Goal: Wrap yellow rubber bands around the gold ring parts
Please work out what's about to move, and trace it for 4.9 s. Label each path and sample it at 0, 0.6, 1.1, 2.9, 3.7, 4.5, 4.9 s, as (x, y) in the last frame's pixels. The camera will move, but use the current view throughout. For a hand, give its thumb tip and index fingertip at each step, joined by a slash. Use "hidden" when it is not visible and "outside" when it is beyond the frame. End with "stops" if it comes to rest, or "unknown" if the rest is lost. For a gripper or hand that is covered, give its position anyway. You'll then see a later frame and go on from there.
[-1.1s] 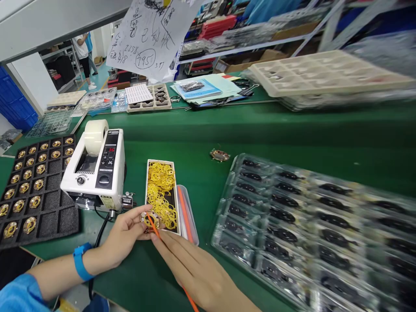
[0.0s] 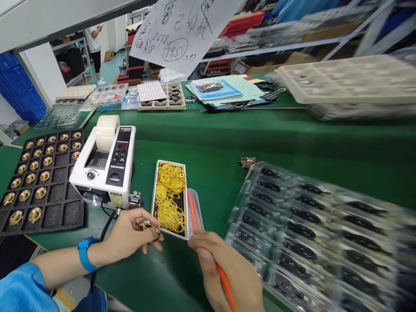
orange plastic stick: (221, 276) (169, 229) (214, 218) (309, 212) (199, 238) (203, 233) (193, 232)
gold ring part: (150, 227) (151, 223) (146, 215) (154, 223) (166, 227) (169, 230) (168, 231)
left hand: (167, 232)/(158, 226) (154, 236)/(162, 212) (159, 226)/(153, 207) (156, 226)/(159, 212) (171, 235)/(164, 239) (171, 239)/(176, 215) (173, 241)/(180, 219)
right hand: (200, 247)/(183, 245) (166, 220)/(157, 221) (175, 210)/(181, 225) (299, 218)/(311, 228) (172, 228)/(178, 250) (175, 227)/(177, 240) (176, 226)/(174, 236)

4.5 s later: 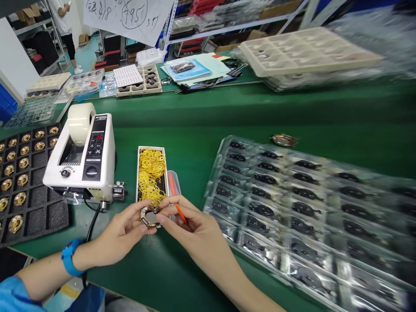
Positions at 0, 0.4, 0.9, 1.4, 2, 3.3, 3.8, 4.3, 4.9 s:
orange plastic stick: (181, 213) (172, 214) (170, 214) (156, 219) (170, 225) (169, 240) (168, 238) (168, 236) (179, 254)
gold ring part: (150, 217) (150, 218) (148, 216) (144, 211) (145, 218) (142, 221) (142, 221) (142, 226) (142, 230)
left hand: (152, 225)/(157, 201) (154, 227)/(160, 204) (153, 224)/(157, 205) (153, 213)/(148, 206) (149, 220)/(151, 222) (153, 227)/(151, 215) (149, 225)/(150, 215) (154, 221)/(143, 218) (155, 232)/(142, 230)
right hand: (155, 213)/(159, 224) (157, 211)/(156, 221) (156, 211)/(154, 220) (154, 212)/(153, 219) (154, 217)/(158, 228) (152, 222)/(146, 219) (151, 224)/(146, 219) (152, 221)/(148, 217) (154, 228)/(146, 230)

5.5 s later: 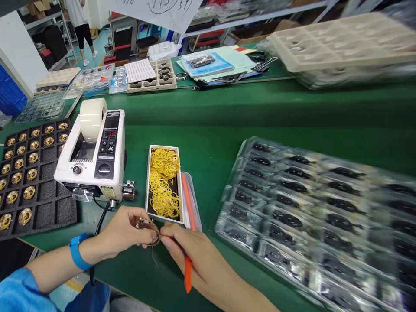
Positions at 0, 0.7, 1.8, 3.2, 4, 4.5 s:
orange plastic stick: (188, 267) (194, 239) (208, 232) (195, 225) (198, 225) (199, 226)
gold ring part: (150, 232) (152, 223) (161, 220) (166, 227) stops
left hand: (157, 238)/(150, 233) (164, 223)/(149, 229) (94, 197)/(91, 207) (161, 227)/(154, 239) (167, 227)/(157, 239) (170, 228)/(158, 238)
right hand: (164, 235)/(162, 245) (166, 221)/(173, 246) (168, 230)/(169, 233) (181, 226)/(180, 237) stops

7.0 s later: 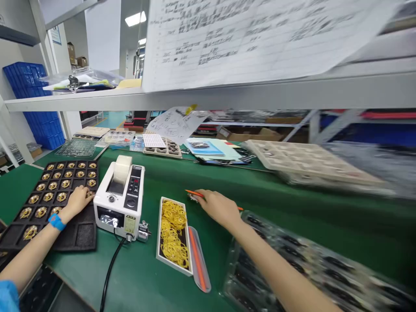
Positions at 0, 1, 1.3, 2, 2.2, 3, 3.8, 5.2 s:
orange plastic stick: (211, 198) (212, 206) (214, 209) (241, 265) (237, 279) (220, 306) (221, 305) (193, 279)
gold ring part: (193, 197) (206, 199) (210, 202) (269, 214) stops
gold ring part: (89, 194) (134, 247) (158, 262) (169, 246) (170, 246) (169, 243) (177, 254) (171, 258)
left hand: (91, 194)/(90, 195) (132, 235)/(121, 241) (162, 250)/(157, 252) (176, 246)/(171, 238) (174, 247)/(174, 235) (171, 245)/(172, 234) (180, 258)/(181, 243) (177, 278)/(181, 253)
right hand: (199, 196)/(196, 197) (208, 211)/(209, 206) (210, 210)/(211, 206) (245, 251)/(209, 253) (226, 268)/(206, 275) (199, 286)/(185, 282) (192, 279)/(187, 258) (182, 262)/(178, 261)

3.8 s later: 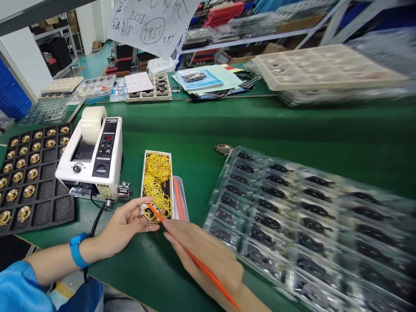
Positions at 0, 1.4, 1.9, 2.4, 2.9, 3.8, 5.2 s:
orange plastic stick: (194, 258) (168, 232) (169, 239) (187, 209) (293, 187) (188, 211) (169, 212)
gold ring part: (151, 213) (147, 216) (147, 214) (139, 206) (138, 207) (150, 213) (147, 213)
left hand: (153, 219)/(157, 199) (153, 232)/(158, 207) (149, 226)/(156, 206) (146, 219)/(145, 197) (147, 220)/(144, 198) (155, 221)/(158, 200) (158, 215)/(156, 209)
right hand: (167, 232)/(160, 220) (158, 218)/(154, 219) (154, 223)/(154, 233) (180, 206)/(175, 217) (283, 191)/(277, 194) (159, 209)/(161, 220) (157, 210)/(158, 222)

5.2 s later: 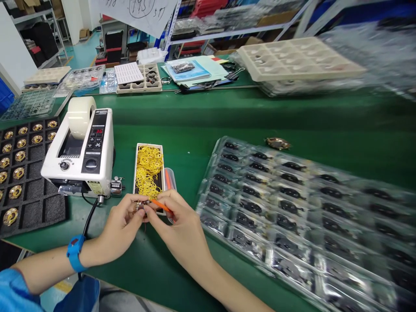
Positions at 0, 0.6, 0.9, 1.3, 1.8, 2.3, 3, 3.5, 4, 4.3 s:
orange plastic stick: (161, 205) (163, 208) (173, 266) (164, 231) (164, 237) (164, 238) (184, 231) (170, 249) (167, 243) (175, 219)
gold ring part: (140, 207) (141, 209) (129, 209) (142, 219) (137, 216) (136, 217) (140, 221) (137, 220) (135, 214) (138, 211)
left hand: (151, 209)/(148, 202) (145, 211)/(147, 208) (136, 212)/(137, 213) (153, 215)/(141, 209) (142, 220)/(145, 212) (142, 218)/(146, 212) (151, 220)/(138, 215) (146, 226)/(138, 220) (149, 219)/(137, 219) (149, 211)/(137, 221)
right hand: (149, 204)/(151, 215) (147, 204)/(151, 216) (149, 232)/(145, 234) (148, 212)/(143, 211) (149, 218)/(141, 214) (147, 218)/(143, 215) (156, 212)/(153, 214) (150, 222)/(146, 230) (147, 220)/(149, 232) (150, 209)/(159, 236)

